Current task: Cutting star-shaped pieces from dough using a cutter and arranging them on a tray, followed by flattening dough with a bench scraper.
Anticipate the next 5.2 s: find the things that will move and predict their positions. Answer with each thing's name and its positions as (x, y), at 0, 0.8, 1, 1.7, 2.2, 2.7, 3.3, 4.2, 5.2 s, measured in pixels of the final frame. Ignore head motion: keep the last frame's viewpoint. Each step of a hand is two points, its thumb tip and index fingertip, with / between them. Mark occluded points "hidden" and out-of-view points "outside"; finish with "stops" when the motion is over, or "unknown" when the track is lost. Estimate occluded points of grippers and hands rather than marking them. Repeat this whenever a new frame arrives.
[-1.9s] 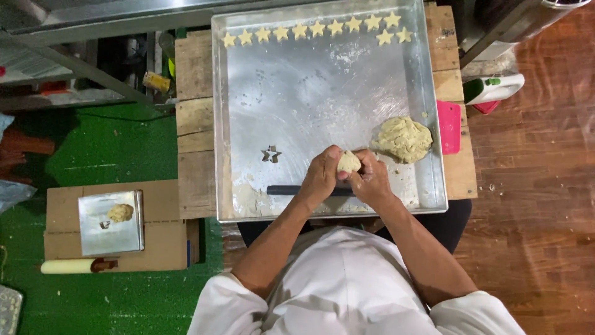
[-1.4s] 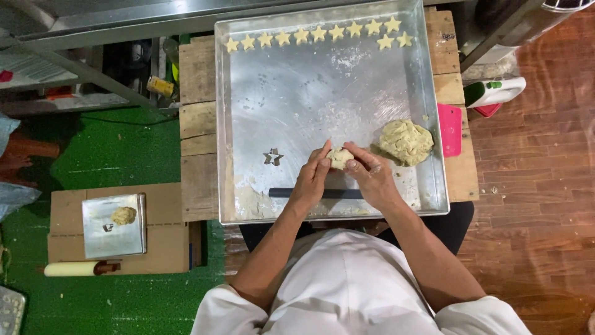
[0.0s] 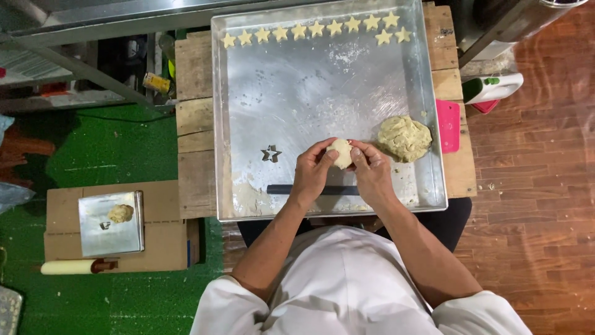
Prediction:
small piece of dough: (340, 154) (337, 156) (339, 157) (347, 164) (353, 165) (345, 159) (341, 165) (369, 151) (339, 154)
left hand: (335, 152)/(335, 140) (328, 146)/(339, 142) (329, 143)/(333, 147) (323, 130)/(345, 128) (295, 149)/(313, 129) (348, 164)/(339, 142) (339, 153)/(331, 142) (295, 296)/(311, 286) (339, 160)/(332, 141)
right hand: (355, 149)/(348, 144) (336, 165)/(340, 148) (341, 164)/(342, 146) (373, 144)/(343, 131) (381, 128)/(361, 153) (361, 137)/(358, 118) (353, 139)/(330, 146) (386, 126)/(371, 131) (347, 148)/(350, 141)

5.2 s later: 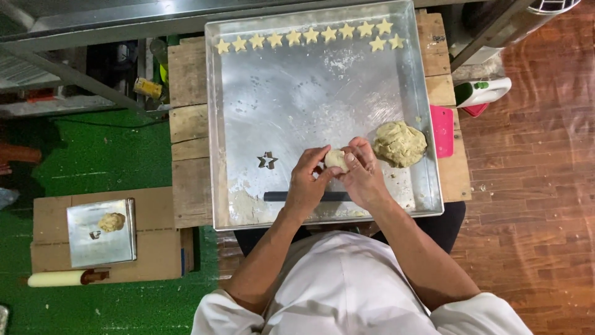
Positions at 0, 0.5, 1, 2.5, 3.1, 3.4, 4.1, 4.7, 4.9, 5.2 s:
small piece of dough: (337, 161) (334, 175) (350, 166) (358, 176) (348, 169) (352, 173) (337, 162) (352, 176) (348, 168) (328, 161)
left hand: (337, 167)/(329, 148) (332, 177)/(331, 164) (305, 152)/(310, 147) (318, 171)/(324, 168) (345, 178)/(345, 157) (321, 167)/(322, 148) (343, 174)/(333, 153) (330, 176)/(330, 157) (335, 178)/(331, 158) (326, 168)/(321, 151)
right hand: (345, 155)/(348, 147) (364, 146)/(333, 148) (369, 139)/(349, 153) (387, 142)/(366, 165) (375, 144)/(341, 150) (369, 141)/(347, 163) (372, 142)/(346, 143) (372, 142)/(346, 165) (369, 140)/(347, 161) (342, 157)/(337, 151)

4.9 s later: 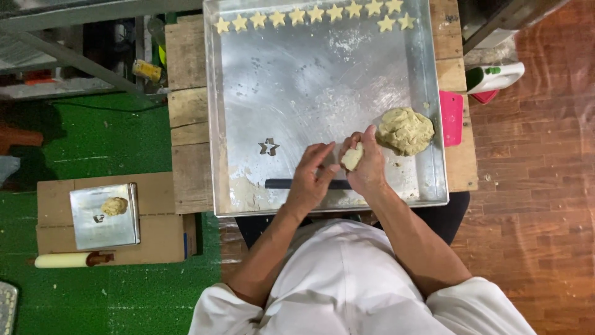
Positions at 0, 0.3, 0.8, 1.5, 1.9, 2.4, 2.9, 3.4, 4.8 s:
small piece of dough: (352, 156) (332, 148) (333, 154) (334, 148) (328, 150) (334, 155) (329, 155) stops
dark grey rolling pin: (315, 184) (315, 184) (315, 184) (315, 184) (315, 184) (315, 184) (315, 184) (324, 184) (317, 145)
metal star cookie cutter: (269, 147) (269, 147) (269, 147) (269, 147) (255, 145) stops
left hand: (339, 166)/(335, 145) (329, 156)/(325, 138) (332, 155)/(326, 142) (321, 153)/(323, 144) (267, 151)/(264, 144) (330, 155)/(331, 148) (321, 159)/(328, 149) (302, 191)/(301, 181) (299, 141)/(290, 151)
right hand: (376, 127)/(352, 148) (347, 144)/(342, 139) (331, 163)/(335, 143) (330, 158)/(338, 134) (327, 158)/(333, 141) (336, 162)/(333, 146) (335, 158)/(328, 150) (352, 188)/(346, 176) (348, 136)/(339, 108)

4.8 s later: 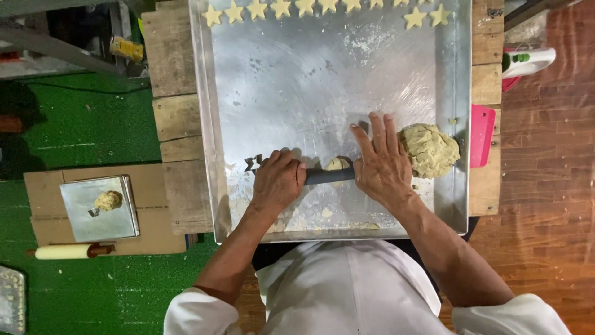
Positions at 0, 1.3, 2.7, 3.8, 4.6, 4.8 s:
dark grey rolling pin: (329, 175) (329, 165) (334, 182) (327, 163) (335, 189) (338, 186)
left hand: (306, 162)/(296, 169) (308, 152)/(306, 128) (317, 178)/(306, 151) (309, 143)/(303, 120) (318, 184)/(310, 158) (330, 187)/(323, 153)
right hand: (363, 157)/(354, 126) (354, 141)/(357, 106) (354, 163)/(360, 136) (345, 130)/(351, 101) (356, 175)/(363, 145) (353, 188)/(362, 164)

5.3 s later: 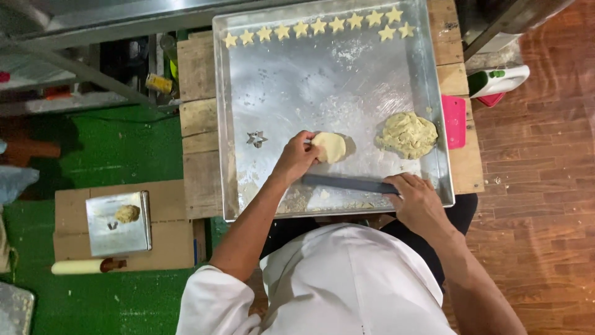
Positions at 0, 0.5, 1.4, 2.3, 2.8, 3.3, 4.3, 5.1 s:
dark grey rolling pin: (349, 183) (337, 171) (324, 156) (324, 139) (323, 138) (324, 152) (327, 165) (324, 149)
left hand: (320, 149)/(319, 140) (310, 167)/(307, 170) (296, 142)/(295, 129) (290, 114)/(286, 94) (294, 114)/(290, 93) (296, 138)/(295, 118) (307, 162)/(297, 142) (304, 138)/(300, 117)
right hand: (387, 196)/(384, 181) (361, 178)/(358, 165) (343, 130)/(344, 106) (347, 98)/(345, 74) (341, 98)/(342, 77) (342, 121)/(343, 96) (347, 148)/(348, 123) (338, 123)/(341, 98)

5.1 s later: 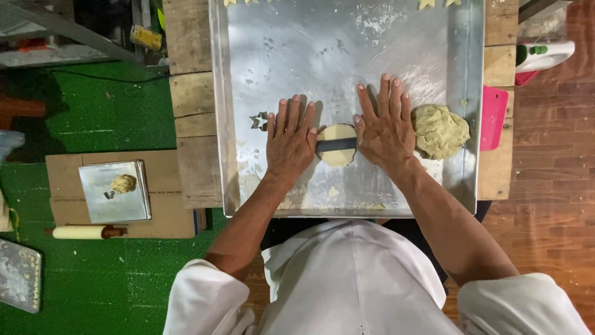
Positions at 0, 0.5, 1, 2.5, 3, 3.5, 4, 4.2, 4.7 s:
dark grey rolling pin: (337, 144) (337, 135) (336, 128) (339, 153) (339, 164) (338, 143) (336, 122) (336, 121) (338, 136)
left hand: (315, 129)/(311, 104) (312, 112)/(310, 86) (308, 96)/(305, 69) (318, 146)/(308, 123) (320, 170)/(312, 144) (315, 126)/(310, 101) (311, 89)/(307, 63) (311, 88)/(307, 61) (317, 118)/(312, 91)
right hand: (357, 117)/(362, 86) (357, 100)/(361, 65) (359, 87)/(363, 52) (359, 139)/(364, 113) (360, 163)/(362, 138) (361, 117)/(366, 83) (362, 80)/(363, 42) (357, 76)/(362, 41) (355, 106)/(359, 77)

